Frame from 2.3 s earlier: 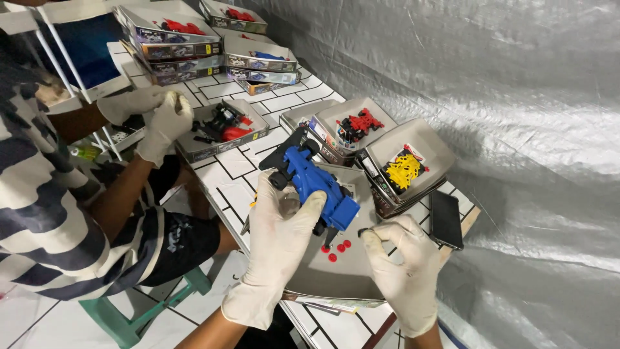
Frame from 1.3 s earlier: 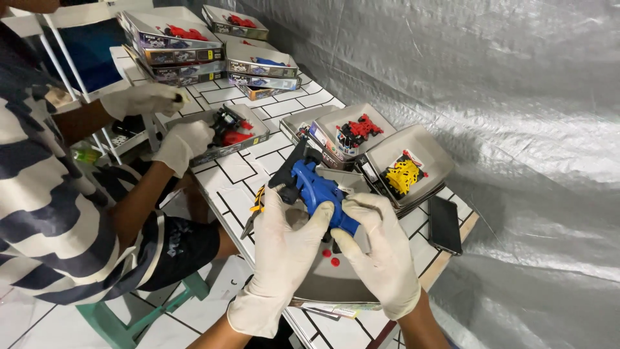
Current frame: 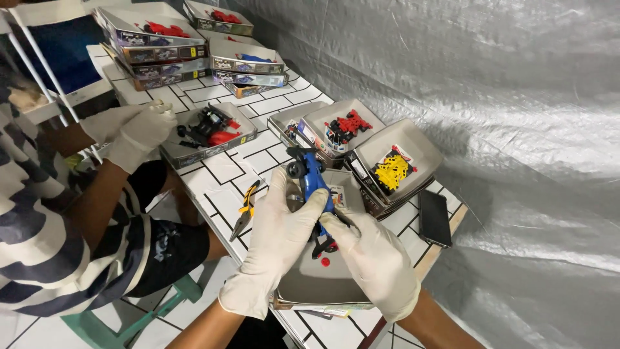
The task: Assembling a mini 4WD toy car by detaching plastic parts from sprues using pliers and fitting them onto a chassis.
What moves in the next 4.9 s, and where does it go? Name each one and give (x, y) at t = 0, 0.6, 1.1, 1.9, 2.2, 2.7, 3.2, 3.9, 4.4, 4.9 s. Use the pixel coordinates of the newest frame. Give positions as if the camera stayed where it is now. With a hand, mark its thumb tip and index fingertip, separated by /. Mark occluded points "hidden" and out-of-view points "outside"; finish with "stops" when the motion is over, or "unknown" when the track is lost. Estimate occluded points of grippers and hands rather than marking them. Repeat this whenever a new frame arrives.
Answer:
blue toy car body shell: (315, 184) (323, 191) (318, 189) (316, 189) (323, 190) (317, 189) (312, 188) (314, 190) (312, 192) (321, 212)
black toy car chassis: (299, 174) (314, 181) (312, 182) (309, 181) (313, 184) (307, 183) (304, 181) (306, 183) (300, 185) (298, 201)
left hand: (321, 192)/(309, 186) (330, 203)/(322, 198) (329, 203)/(324, 189) (325, 202)/(317, 192) (328, 204)/(322, 191) (331, 201)/(312, 183) (325, 198)/(312, 183) (327, 200)/(315, 186) (325, 200)/(307, 184) (310, 197)/(304, 175)
right hand: (326, 230)/(334, 214) (345, 242)/(333, 231) (343, 242)/(328, 230) (336, 242)/(326, 230) (341, 246)/(334, 234) (336, 236)/(328, 230) (337, 226)/(328, 214) (339, 234)/(330, 229) (340, 250)/(343, 219) (318, 244)/(327, 200)

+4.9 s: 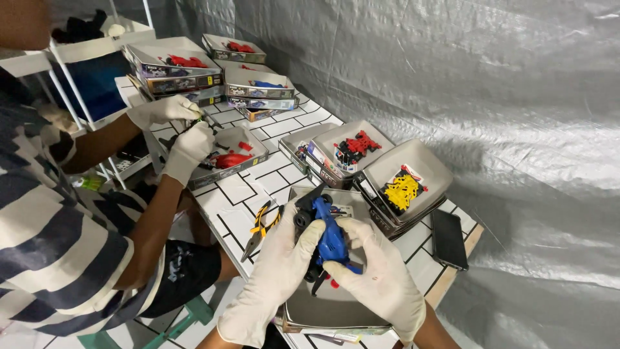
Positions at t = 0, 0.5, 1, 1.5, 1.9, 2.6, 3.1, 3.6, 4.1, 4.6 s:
blue toy car body shell: (330, 236) (355, 232) (354, 238) (348, 240) (351, 246) (349, 274) stops
black toy car chassis: (308, 223) (296, 240) (299, 243) (294, 241) (297, 242) (306, 246) (332, 250) (339, 258) (350, 262) (350, 277)
small black wheel: hidden (321, 209) (329, 213) (321, 212) (327, 215) (330, 218) hidden hidden hidden (355, 240)
gray cardboard kit tray: (334, 271) (334, 271) (334, 271) (334, 271) (334, 271) (334, 271) (334, 271) (334, 271) (352, 264) (350, 263)
left hand: (320, 220)/(314, 197) (291, 211)/(302, 217) (294, 214)/(300, 217) (290, 214)/(292, 218) (296, 215)/(311, 223) (309, 215)/(326, 226) (334, 236)/(334, 223) (337, 232)/(339, 224) (278, 219)/(289, 222) (340, 257)/(339, 250)
right hand: (329, 266)/(338, 222) (366, 258)/(366, 218) (367, 262)/(364, 224) (360, 267)/(352, 228) (370, 271)/(359, 231) (354, 267)/(358, 236) (350, 234)/(364, 220) (362, 230)/(351, 232) (364, 233)/(370, 211) (351, 249)/(352, 205)

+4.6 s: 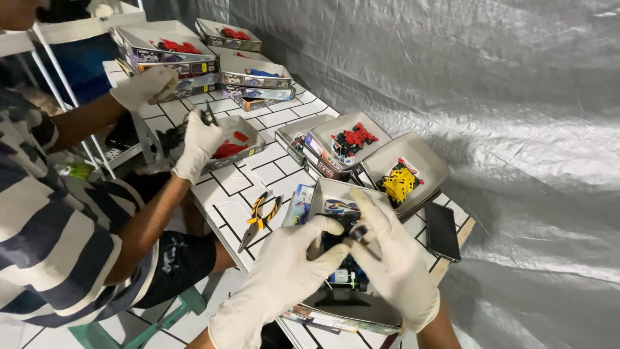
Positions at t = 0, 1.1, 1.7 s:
small black wheel: (357, 233) (384, 238) hidden
left hand: (343, 249)/(341, 242) (382, 249)/(372, 254) (349, 245)/(351, 217)
right hand: (353, 241)/(356, 197) (392, 245)/(389, 236) (377, 260)/(370, 254)

